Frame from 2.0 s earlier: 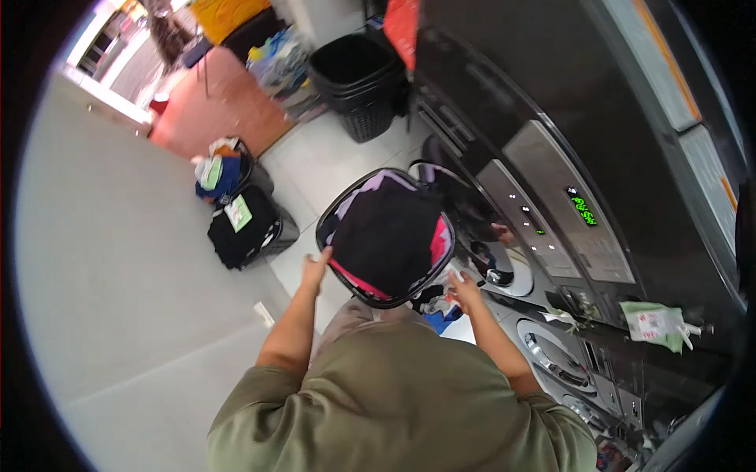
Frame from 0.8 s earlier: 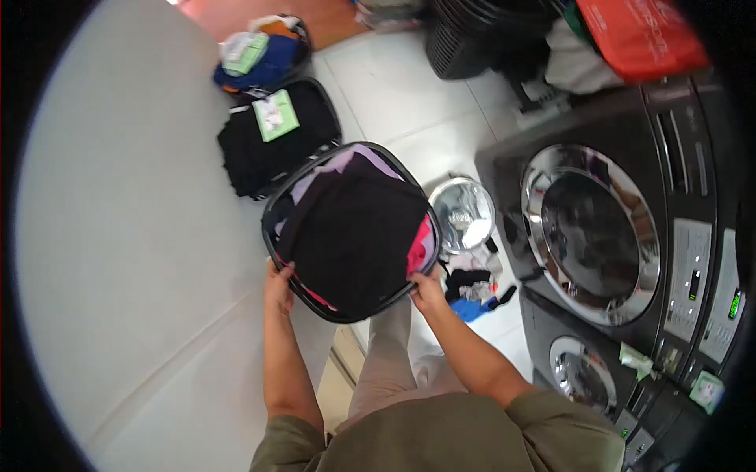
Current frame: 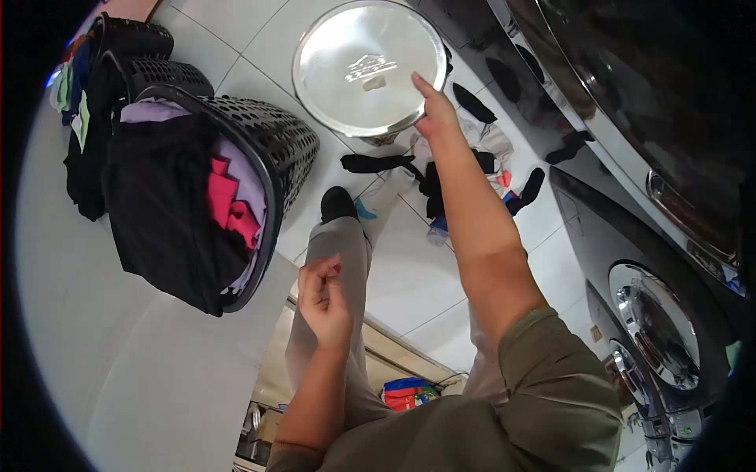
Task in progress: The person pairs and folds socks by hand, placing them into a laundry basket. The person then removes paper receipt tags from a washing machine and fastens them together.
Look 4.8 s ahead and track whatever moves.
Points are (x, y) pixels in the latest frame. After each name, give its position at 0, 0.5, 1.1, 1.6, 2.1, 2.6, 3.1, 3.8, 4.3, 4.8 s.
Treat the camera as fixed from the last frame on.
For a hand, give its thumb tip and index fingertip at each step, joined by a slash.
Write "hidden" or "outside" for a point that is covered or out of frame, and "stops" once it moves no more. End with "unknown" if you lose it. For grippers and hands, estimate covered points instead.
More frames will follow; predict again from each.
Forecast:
round metal stool: (370, 71) (466, 317) (422, 304) stops
pair of blue socks with red cuffs: (442, 227) (442, 227) (442, 227) (465, 228) (461, 374) (486, 365) (448, 327) (423, 294) (400, 342) (134, 179)
crumpled grey cloth: (460, 273) (460, 273) (460, 273) (460, 273) (460, 273) (460, 273) (460, 273) (460, 273) (460, 273) (465, 209)
left hand: (335, 272)/(343, 264) (317, 278)/(327, 268) (361, 306)/(375, 289) (421, 333)/(426, 321) (474, 341)/(483, 332) (464, 389)/(468, 357) (433, 331)/(437, 303) (402, 308)/(411, 299) (386, 346)/(371, 316) (150, 172)/(132, 161)
right hand: (415, 73)/(406, 73) (499, 314)/(497, 300) (444, 270)/(452, 267) (477, 230)/(487, 220) (563, 382)/(574, 378) (510, 366)/(508, 357) (462, 330)/(458, 319) (441, 288)/(436, 277) (417, 364)/(414, 345) (489, 203)/(492, 203)

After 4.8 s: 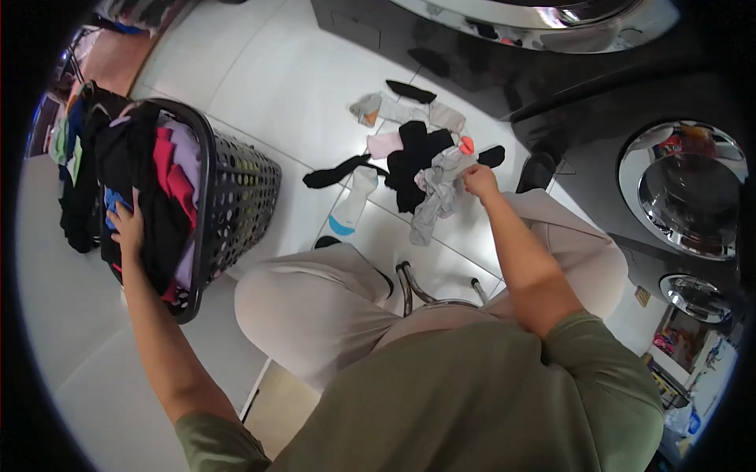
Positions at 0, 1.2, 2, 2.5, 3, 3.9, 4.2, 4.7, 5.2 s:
pair of blue socks with red cuffs: (116, 209) (108, 229) stops
crumpled grey cloth: (439, 189) (487, 206) (468, 266) stops
pale pink sock: (423, 179) (431, 183) (420, 166) (307, 136) (294, 136) (331, 137) (340, 133) (328, 152) (61, 201)
pale pink sock: (384, 144) (384, 144) (384, 144) (369, 140) (364, 133) (341, 147) (347, 127) (331, 156) (58, 205)
left hand: (130, 206)/(115, 194) (379, 193)/(369, 170) (363, 159)/(353, 133) (307, 132)/(306, 132) (285, 137)/(285, 134) (311, 135)/(327, 117) (325, 135)/(317, 115) (289, 122)/(302, 119) (89, 204)/(70, 204)
right hand: (460, 171)/(464, 173) (500, 211)/(479, 195) (432, 173)/(428, 170) (370, 151)/(374, 144) (404, 101)/(396, 93) (358, 157)/(359, 134) (367, 124)/(367, 109) (354, 138)/(329, 138) (316, 98)/(307, 92)

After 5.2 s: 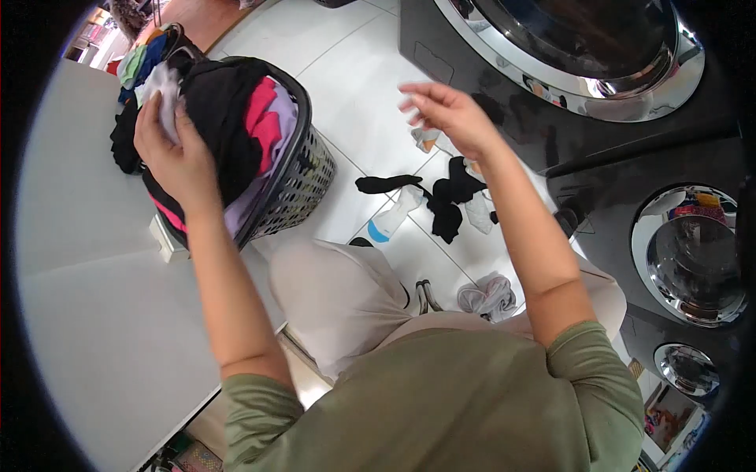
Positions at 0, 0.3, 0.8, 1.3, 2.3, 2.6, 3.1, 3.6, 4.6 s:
pale pink sock: (161, 94) (204, 122) (204, 131) stops
pale pink sock: (161, 94) (204, 122) (204, 131) stops
grey sock with orange patches: (483, 163) (483, 163) (480, 160) (422, 127) (383, 129) (390, 132) (210, 55) (232, 109) (233, 108)
grey sock with orange patches: (425, 138) (425, 138) (425, 138) (427, 130) (396, 131) (414, 132) (263, 39) (236, 109) (233, 108)
left hand: (196, 109)/(174, 101) (252, 138)/(226, 115) (425, 147)/(428, 135) (404, 131)/(398, 131) (385, 126)/(391, 124) (382, 112)/(391, 115) (189, 108)/(183, 103) (217, 125)/(202, 119) (461, 171)/(460, 155)
right hand: (414, 108)/(404, 102) (406, 205)/(405, 196) (477, 181)/(483, 161) (411, 140)/(410, 139) (403, 128)/(406, 126) (418, 114)/(407, 114) (243, 107)/(255, 77) (241, 141)/(239, 115) (487, 209)/(480, 196)

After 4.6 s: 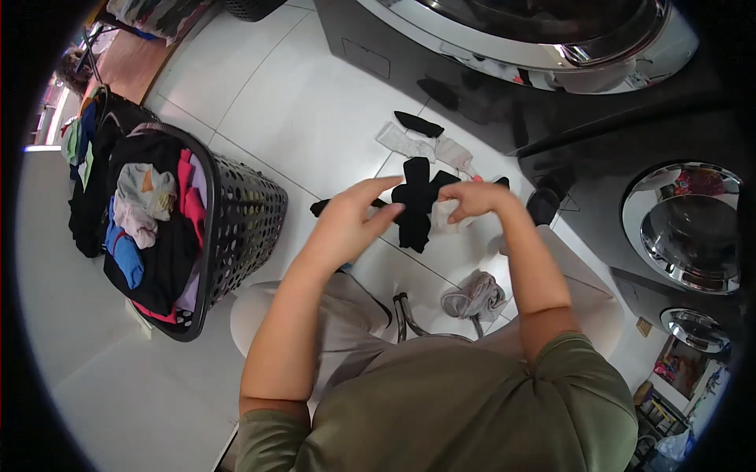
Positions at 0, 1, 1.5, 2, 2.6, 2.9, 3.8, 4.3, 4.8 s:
light grey sock: (449, 215) (300, 175) (309, 180) (295, 200) (330, 228) (300, 234) (162, 222) (131, 227) (131, 227)
light grey sock: (404, 142) (400, 143) (368, 137) (331, 189) (332, 226) (302, 232) (162, 222) (131, 227) (131, 227)
white sock with orange toe: (469, 184) (469, 184) (469, 184) (469, 184) (469, 184) (469, 184) (469, 184) (468, 183) (398, 166)
left hand: (399, 205)/(396, 182) (288, 176)/(270, 161) (305, 174)/(306, 161) (313, 195)/(313, 198) (308, 219)/(321, 190) (247, 194)/(250, 183) (153, 198)/(128, 189) (138, 226)/(117, 205) (348, 194)/(337, 169)
right hand: (450, 220)/(440, 206) (382, 153)/(390, 138) (379, 151)/(374, 139) (336, 206)/(340, 198) (341, 301)/(349, 282) (341, 297)/(335, 275) (253, 296)/(229, 288) (477, 183)/(478, 175) (423, 149)/(423, 147)

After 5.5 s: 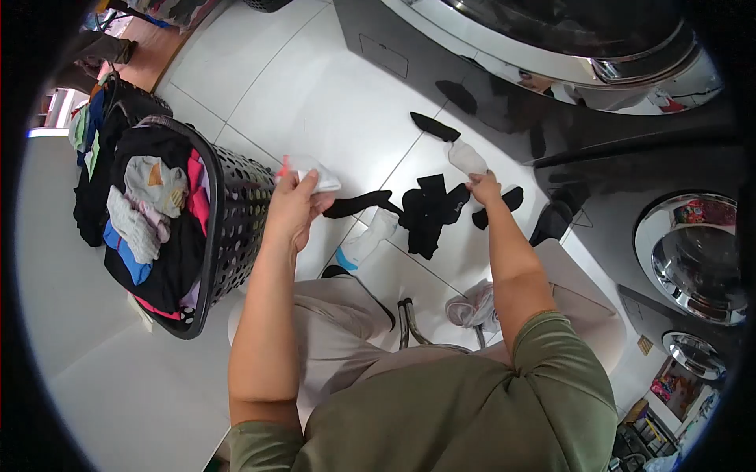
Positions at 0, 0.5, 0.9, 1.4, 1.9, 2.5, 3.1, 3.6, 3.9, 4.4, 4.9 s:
white sock with orange toe: (310, 175) (346, 153) stops
beige ankle sock: (468, 159) (467, 156) (428, 139) (411, 142) stops
white sock with blue toe: (366, 241) (366, 241) (366, 241) (353, 254) (330, 181) stops
dark navy sock with logo: (455, 202) (455, 202) (455, 202) (455, 202) (457, 195) (428, 174) (402, 180) (434, 197) (405, 180) (263, 160) (268, 170)
dark navy sock with logo: (501, 205) (501, 205) (501, 205) (501, 205) (501, 205) (501, 205) (501, 205) (501, 205) (501, 205) (496, 197) (454, 160)
left hand: (315, 169)/(318, 174) (327, 174)/(320, 172) (282, 164)/(283, 156) (278, 166)/(279, 158) (281, 158)/(284, 150) (412, 227)/(406, 192) (242, 175)/(250, 179) (391, 233)/(383, 205) (381, 215)/(376, 190) (253, 169)/(248, 155) (249, 189)/(241, 181)
right hand: (467, 185)/(470, 176) (471, 165)/(469, 145) (442, 155)/(451, 144) (367, 254)/(366, 248) (431, 213)/(425, 204) (442, 187)/(436, 157) (548, 214)/(546, 198) (444, 225)/(454, 207) (453, 218)/(441, 180) (476, 224)/(483, 212) (475, 172)/(470, 160)

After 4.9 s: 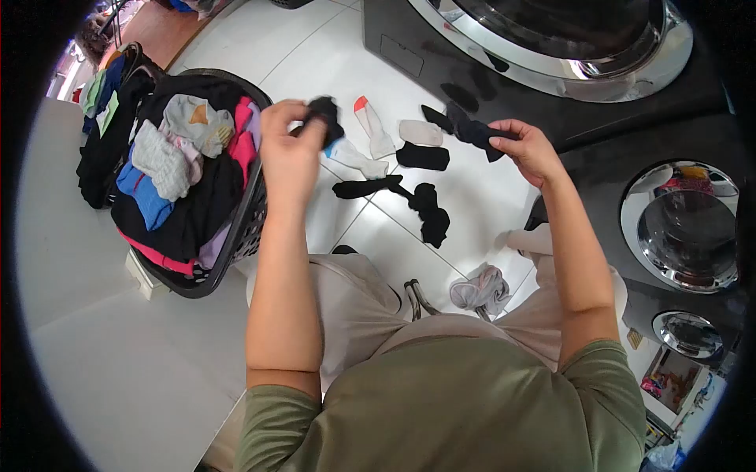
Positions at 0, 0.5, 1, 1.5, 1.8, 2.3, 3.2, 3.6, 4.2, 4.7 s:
dark navy sock with logo: (321, 120) (469, 269) (461, 199) (432, 184) (399, 201) (369, 337) (408, 187) (461, 177) (430, 195) (136, 169)
dark navy sock with logo: (476, 131) (531, 196) (528, 164) (561, 160) (585, 181) (598, 211) (535, 183) (472, 183) (427, 209) (135, 170)
left hand: (321, 119)/(314, 112) (472, 256)/(474, 246) (460, 187)/(463, 179) (398, 148)/(419, 149) (398, 164)/(400, 183) (311, 356)/(297, 344) (410, 157)/(410, 155) (465, 189)/(466, 181) (450, 225)/(429, 167) (168, 165)/(157, 151)
right hand: (494, 139)/(489, 131) (565, 163)/(563, 159) (568, 148)/(563, 152) (596, 142)/(590, 145) (623, 145)/(610, 141) (641, 166)/(631, 164) (560, 139)/(547, 138) (475, 192)/(468, 174) (449, 251)/(432, 229) (491, 171)/(492, 172)

